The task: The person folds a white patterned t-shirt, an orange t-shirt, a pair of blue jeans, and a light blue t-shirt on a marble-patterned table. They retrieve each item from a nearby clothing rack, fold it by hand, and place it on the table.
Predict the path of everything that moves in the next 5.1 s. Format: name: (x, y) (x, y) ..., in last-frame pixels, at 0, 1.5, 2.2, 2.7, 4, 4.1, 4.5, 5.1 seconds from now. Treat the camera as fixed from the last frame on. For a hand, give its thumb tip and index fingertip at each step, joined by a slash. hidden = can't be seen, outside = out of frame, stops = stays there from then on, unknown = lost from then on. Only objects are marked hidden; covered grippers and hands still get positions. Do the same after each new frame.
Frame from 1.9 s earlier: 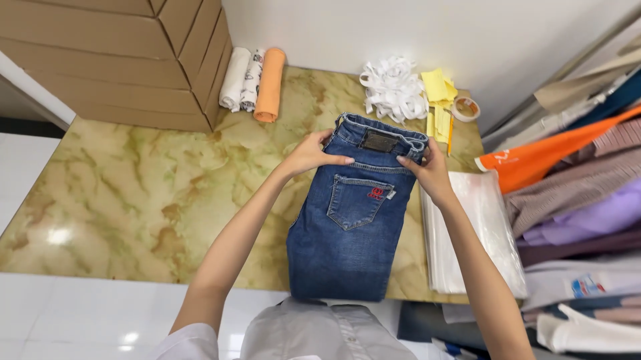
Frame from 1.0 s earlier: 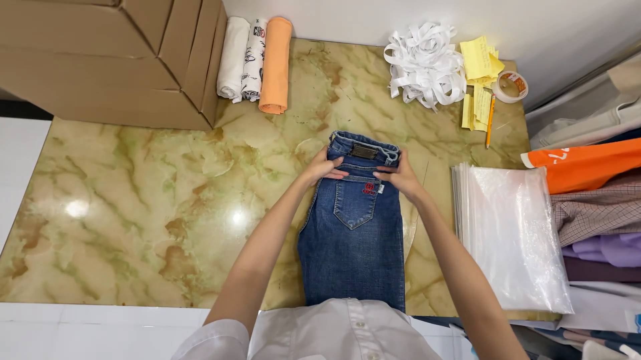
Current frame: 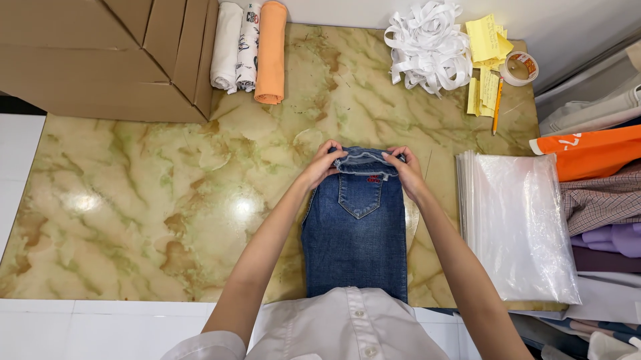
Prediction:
left hand: (348, 151)/(342, 149) (341, 186)/(329, 156) (344, 189)/(343, 162) (345, 180)/(352, 158) (349, 175)/(353, 169) (349, 177)/(355, 170) (351, 199)/(361, 183) (361, 223)/(363, 195)
right hand: (383, 154)/(393, 156) (379, 184)/(372, 156) (372, 182)/(374, 161) (370, 191)/(367, 155) (365, 207)/(361, 171) (364, 206)/(363, 173) (363, 215)/(362, 177) (367, 221)/(370, 184)

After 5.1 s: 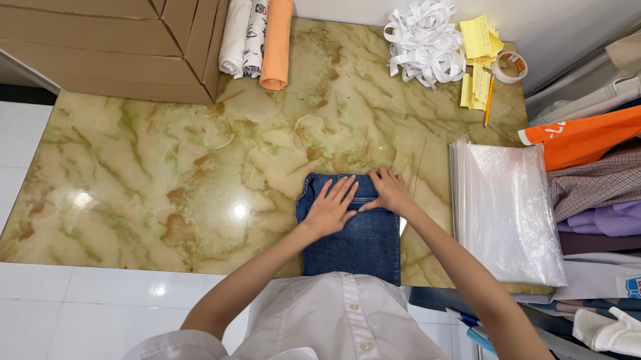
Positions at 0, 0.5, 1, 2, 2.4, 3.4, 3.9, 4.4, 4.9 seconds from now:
left hand: (356, 212)/(358, 184) (344, 206)/(342, 173) (346, 181)/(350, 153) (337, 185)/(349, 156) (340, 183)/(350, 174) (334, 205)/(351, 193) (334, 191)/(351, 178) (342, 193)/(347, 189) (347, 209)/(343, 172)
right hand: (362, 212)/(366, 176) (365, 208)/(368, 171) (374, 188)/(377, 159) (377, 189)/(370, 162) (377, 198)/(367, 172) (357, 206)/(362, 177) (360, 184)/(372, 174) (360, 199)/(370, 176) (360, 211)/(368, 179)

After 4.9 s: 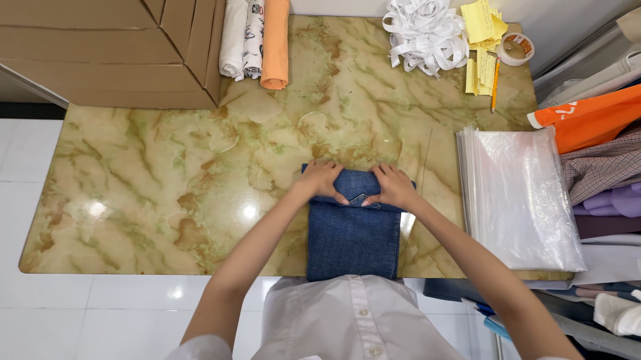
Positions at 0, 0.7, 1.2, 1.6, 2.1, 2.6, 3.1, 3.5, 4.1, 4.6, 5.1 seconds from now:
blue jeans: (355, 217) (357, 195) (363, 182) (364, 190) (364, 195) (359, 185) (361, 176) (361, 180) (362, 171) (356, 142) (357, 94)
left hand: (349, 206)/(343, 168) (349, 163)/(350, 131) (349, 152)/(349, 130) (347, 150)/(348, 147) (355, 190)/(354, 172) (346, 187)/(352, 149) (350, 165)/(358, 146) (346, 190)/(361, 162) (348, 178)/(367, 150) (346, 163)/(350, 130) (357, 125)/(351, 107)
right hand: (363, 207)/(369, 174) (366, 164)/(374, 135) (370, 151)/(374, 126) (362, 175)/(363, 139) (355, 188)/(356, 151) (352, 187)/(358, 150) (367, 184)/(365, 149) (369, 191)/(366, 158) (367, 193)/(366, 148) (349, 161)/(378, 138) (346, 96)/(375, 92)

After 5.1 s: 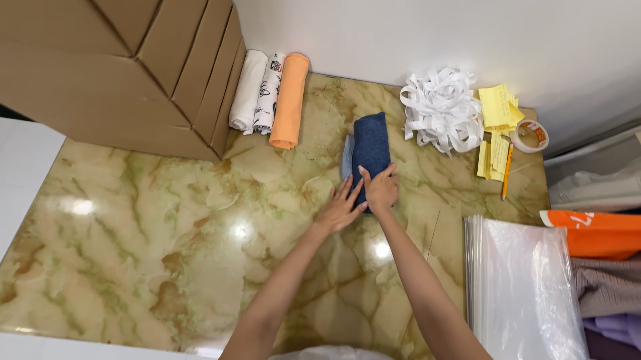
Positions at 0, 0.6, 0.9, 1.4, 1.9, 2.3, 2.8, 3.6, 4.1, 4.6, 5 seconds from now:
blue jeans: (370, 156) (382, 120) stops
left hand: (368, 203)/(364, 180) (372, 161)/(374, 128) (374, 155)/(374, 122) (363, 235)/(349, 196) (389, 241)/(389, 239) outside outside unknown
right hand: (361, 167)/(390, 166) (400, 131)/(399, 131) (395, 156)/(399, 153) (403, 226)/(418, 212) (490, 334)/(480, 315) outside outside outside outside outside outside

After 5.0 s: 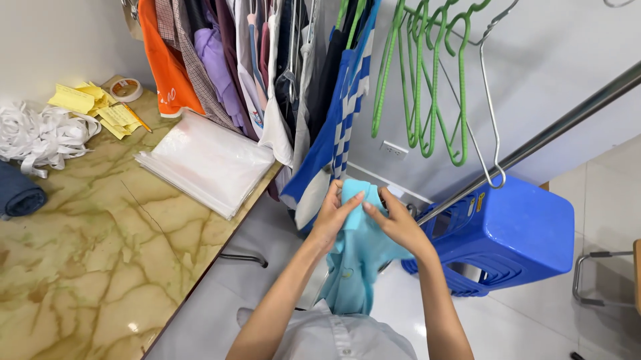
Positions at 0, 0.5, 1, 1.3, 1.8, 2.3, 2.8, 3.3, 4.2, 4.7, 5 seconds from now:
light blue polo t-shirt: (358, 245) (344, 228) (354, 237) (339, 237) (351, 237) (371, 231) (348, 231) (357, 215) (344, 221) (355, 223) (351, 221)
left hand: (366, 194)/(353, 193) (347, 189)/(345, 199) (366, 192)/(361, 209) (363, 184)/(359, 204) (342, 189)/(350, 197) (332, 214)/(340, 209) (294, 195)/(296, 175) (277, 212)/(285, 176) (260, 170)/(266, 169) (266, 185)/(273, 176) (279, 186)/(279, 187)
right hand: (368, 205)/(370, 204) (351, 215)/(350, 211) (364, 218)/(378, 197) (366, 202)/(364, 193) (368, 205)/(362, 201) (403, 195)/(398, 193) (404, 197)/(399, 194) (412, 172)/(407, 171) (406, 189)/(403, 188) (390, 194)/(386, 197) (419, 172)/(416, 176)

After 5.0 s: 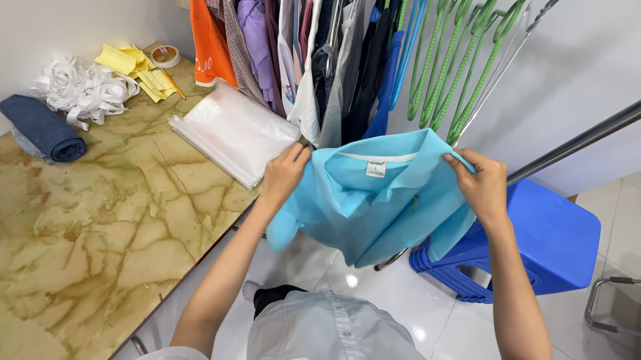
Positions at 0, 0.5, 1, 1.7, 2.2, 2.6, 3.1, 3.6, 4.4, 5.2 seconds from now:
light blue polo t-shirt: (373, 198) (370, 200) (373, 211) (382, 199) (357, 205) (353, 223) (335, 220) (261, 226) (156, 290) (144, 271)
left hand: (308, 154)/(308, 155) (304, 155)/(303, 153) (304, 157)/(297, 159) (311, 149)/(309, 154) (320, 151)/(323, 158) (367, 187)/(361, 180) (331, 187)/(340, 191) (229, 202)/(223, 197) (104, 273)/(96, 260) (25, 308)/(8, 292)
right hand: (449, 154)/(445, 158) (432, 173)/(430, 176) (428, 182)/(425, 187) (436, 183)/(431, 183) (409, 166)/(407, 169) (372, 180)/(358, 197) (337, 191)/(333, 192) (256, 207)/(253, 213) (150, 258)/(141, 255) (168, 199)/(174, 201)

